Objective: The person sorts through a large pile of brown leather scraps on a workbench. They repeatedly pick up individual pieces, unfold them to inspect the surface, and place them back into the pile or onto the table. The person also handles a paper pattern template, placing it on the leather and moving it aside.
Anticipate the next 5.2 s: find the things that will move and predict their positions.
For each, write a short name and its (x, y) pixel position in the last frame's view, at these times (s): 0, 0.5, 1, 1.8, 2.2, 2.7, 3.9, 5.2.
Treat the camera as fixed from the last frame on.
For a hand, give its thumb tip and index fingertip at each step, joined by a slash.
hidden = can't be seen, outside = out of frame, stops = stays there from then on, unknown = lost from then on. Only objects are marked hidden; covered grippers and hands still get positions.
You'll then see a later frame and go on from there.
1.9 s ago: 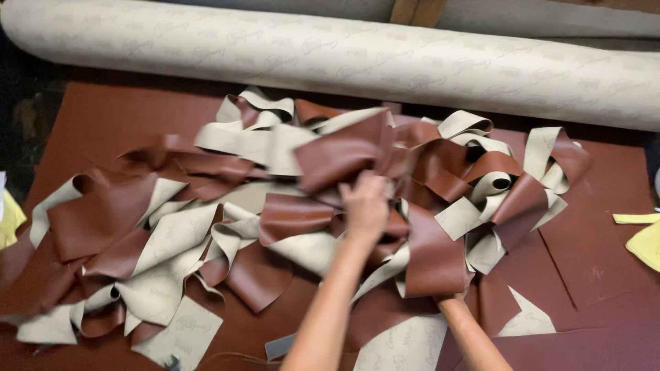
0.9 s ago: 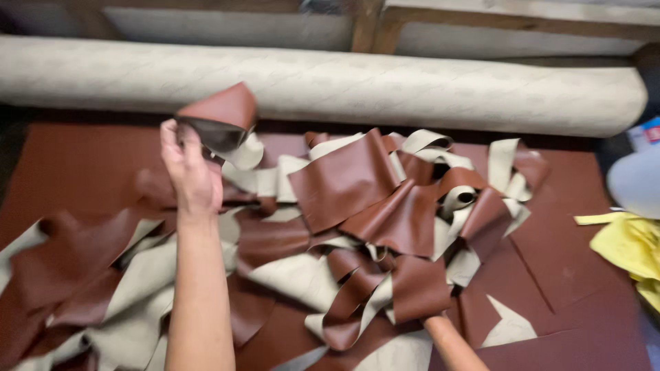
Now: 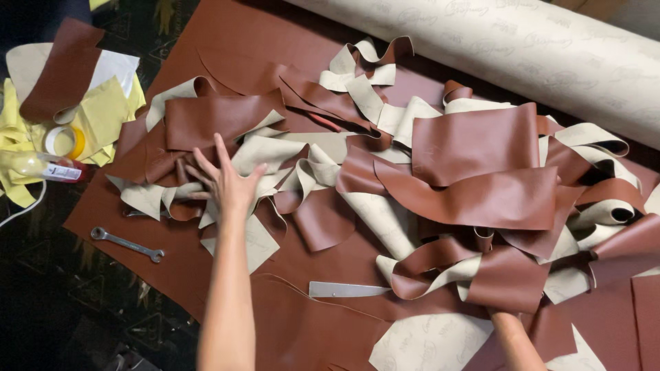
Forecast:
shaped brown leather panel with cream backing: hidden hidden hidden hidden hidden hidden (369, 272) outside
white marking pen: hidden hidden hidden hidden hidden hidden (448, 332) outside
pile of brown and cream leather scraps: (392, 185) (396, 172) (395, 166) (406, 170) (385, 163) (378, 169) (434, 240) (434, 240)
left hand: (264, 168)/(215, 133) (432, 153)/(432, 129) (365, 172)/(364, 159) (404, 154)/(405, 155) (367, 134)/(365, 108) (233, 178)/(227, 165) (301, 265)/(300, 252) (402, 343)/(409, 288)
right hand: (479, 263)/(492, 246) (483, 261)/(496, 247) (482, 257)/(495, 243) (484, 260)/(495, 247) (501, 274)/(512, 260) (502, 280)/(514, 267) (428, 336)/(444, 316) outside

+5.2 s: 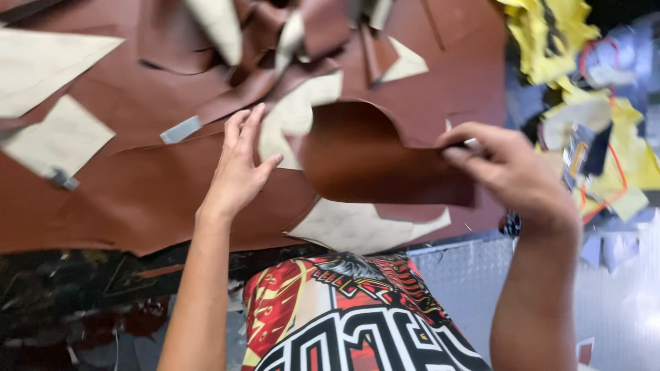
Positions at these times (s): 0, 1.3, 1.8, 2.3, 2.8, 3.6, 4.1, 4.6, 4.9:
shaped brown leather panel with cream backing: (376, 160) (421, 129) (420, 124) (396, 180) (414, 171) (404, 183) (409, 182) (396, 183) (396, 182)
white marking pen: (469, 142) (523, 149) (535, 122) (479, 175) (505, 177) (484, 223) (495, 214) (475, 214) (472, 215)
left hand: (280, 159)/(260, 105) (334, 124)/(337, 112) (329, 117)/(328, 106) (319, 169)/(319, 163) (328, 165)/(341, 155) (324, 174)/(331, 158) (358, 188)/(347, 155) (346, 202)/(342, 183) (346, 201)/(341, 183)
right hand: (451, 158)/(445, 150) (503, 148)/(504, 142) (511, 125)/(511, 121) (466, 181)/(466, 176) (487, 184)/(486, 175) (468, 222)/(468, 210) (473, 204)/(472, 200) (458, 210)/(469, 195) (457, 210)/(472, 196)

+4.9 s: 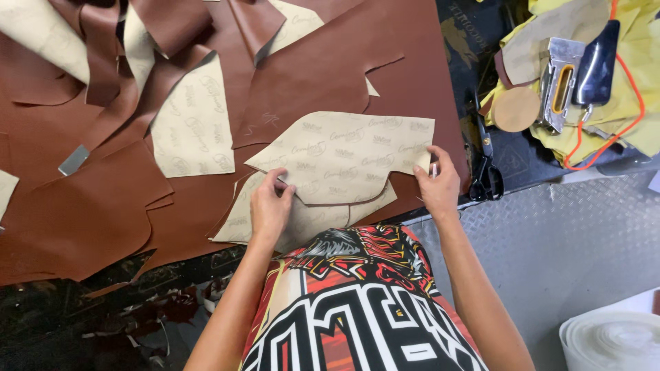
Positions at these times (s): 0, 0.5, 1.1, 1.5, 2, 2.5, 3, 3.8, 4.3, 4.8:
shaped brown leather panel with cream backing: (342, 155) (348, 150) (350, 152) (354, 153) (329, 171) (301, 196) (298, 193) (321, 192) (327, 195) (327, 195)
stack of cream pattern pieces: (309, 218) (309, 218) (309, 218) (309, 218) (309, 218) (309, 218) (309, 218) (352, 209) hidden hidden
white marking pen: (434, 169) (433, 158) (440, 157) (446, 145) (454, 146) (403, 164) (386, 157) (407, 174) (465, 153) (252, 212)
left hand: (293, 187)/(284, 171) (278, 157)/(263, 134) (276, 161)/(266, 147) (283, 154)/(273, 142) (231, 177)/(227, 175) (233, 214)/(230, 212) (250, 215)/(227, 193) (280, 208)/(270, 181) (218, 208)/(207, 194) (131, 206)/(118, 194)
right hand: (417, 168)/(430, 149) (412, 160)/(430, 154) (426, 154)/(433, 150) (430, 140)/(435, 143) (425, 149)/(424, 146) (388, 165)/(391, 163) (372, 160)/(389, 140) (389, 184)/(400, 164) (450, 155)/(465, 148) (272, 202)/(265, 182)

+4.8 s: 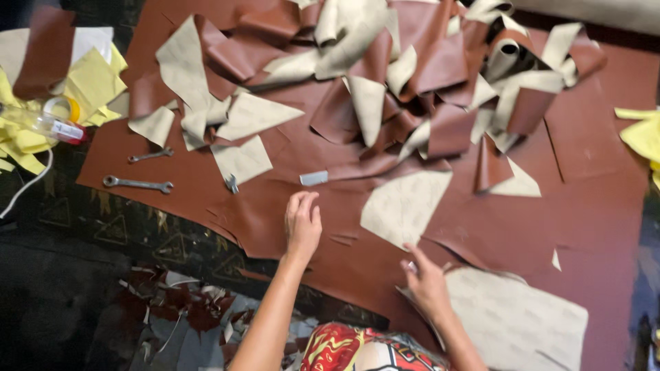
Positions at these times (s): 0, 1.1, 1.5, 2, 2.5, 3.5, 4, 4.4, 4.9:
white marking pen: (411, 267) (422, 280) (451, 291) (502, 311) (585, 342) stops
pile of brown and cream leather scraps: (371, 77) (375, 72) (387, 76) (387, 76) (387, 76) (387, 76) (387, 76) (387, 76) (386, 83)
long brown leather offcut: hidden (342, 72) (411, 209) (505, 180) (476, 204) (388, 186) (365, 163) (345, 119) (319, 62)
triangular cream-backed leather scrap: (366, 106) (366, 106) (366, 106) (366, 106) (366, 106) (366, 106) (366, 106) (366, 106) (379, 124)
left hand: (315, 206)/(315, 194) (352, 118)/(351, 108) (434, 269)/(438, 257) (293, 146)/(288, 132) (404, 199)/(406, 180) (295, 156)/(297, 149) (255, 147)/(252, 130) unknown
right hand: (404, 264)/(406, 245) (412, 273)/(420, 248) (428, 271)/(438, 253) (506, 199)/(507, 195) (523, 232)/(514, 211) (444, 240)/(459, 210) (418, 217)/(421, 218) (370, 220)/(371, 206) (433, 217)/(436, 210)

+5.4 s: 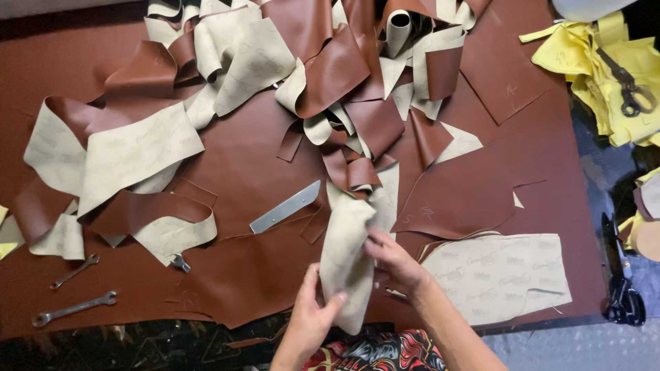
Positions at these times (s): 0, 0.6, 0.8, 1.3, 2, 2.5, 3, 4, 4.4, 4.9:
pile of brown and cream leather scraps: (278, 93) (278, 93) (278, 93) (311, 95) (270, 125) (251, 128) (247, 129) (220, 141) (222, 144) (192, 157)
triangular cream-backed leather scrap: (348, 258) (171, 254) (125, 198) (166, 170) hidden hidden hidden hidden hidden hidden
left hand: (345, 294)/(337, 267) (122, 221)/(85, 195) (137, 182)/(97, 147) (395, 145)/(379, 92) (175, 156)/(127, 148) (291, 165)/(274, 122) (200, 167)/(196, 151) (191, 175)/(160, 151) (310, 182)/(295, 138) (190, 199)/(196, 193)
right hand: (366, 244)/(352, 235) (367, 309)/(355, 291) (384, 256)/(375, 240) (420, 101)/(464, 83) (398, 148)/(407, 140) (318, 201)/(317, 175) (405, 136)/(434, 108) (371, 117)/(390, 83) (350, 149)/(331, 128) (356, 164)/(350, 148)

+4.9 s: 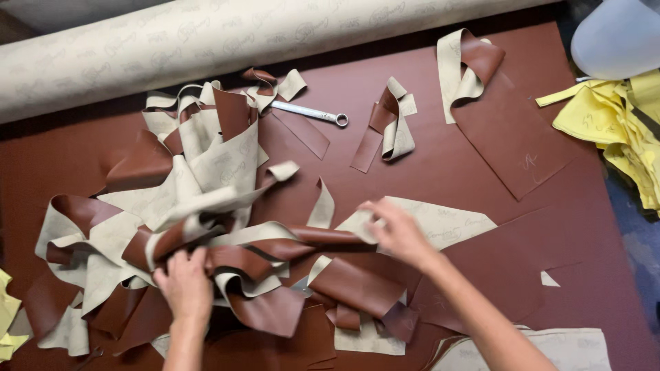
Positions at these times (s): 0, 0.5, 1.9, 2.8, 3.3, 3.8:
pile of brown and cream leather scraps: (201, 227) (192, 234) (285, 209) (251, 214) (231, 213) (231, 213)
folded brown leather scrap with cream tail: hidden (230, 163) (279, 53) hidden hidden hidden
small brown leather scrap: hidden hidden hidden (110, 209) (151, 200) (151, 200)
curved brown leather scrap: hidden hidden (348, 190) (348, 190) (332, 240) (71, 232)
left hand: (201, 267)/(207, 260) (249, 184)/(199, 149) (216, 79)/(241, 61) (139, 212)/(91, 187) (286, 235)/(352, 232) (107, 235)/(100, 220)
right hand: (368, 226)/(361, 209) (435, 191)/(437, 176) (438, 194)/(443, 190) (373, 199)/(381, 159) (340, 324)/(320, 267) (391, 307)/(385, 292)

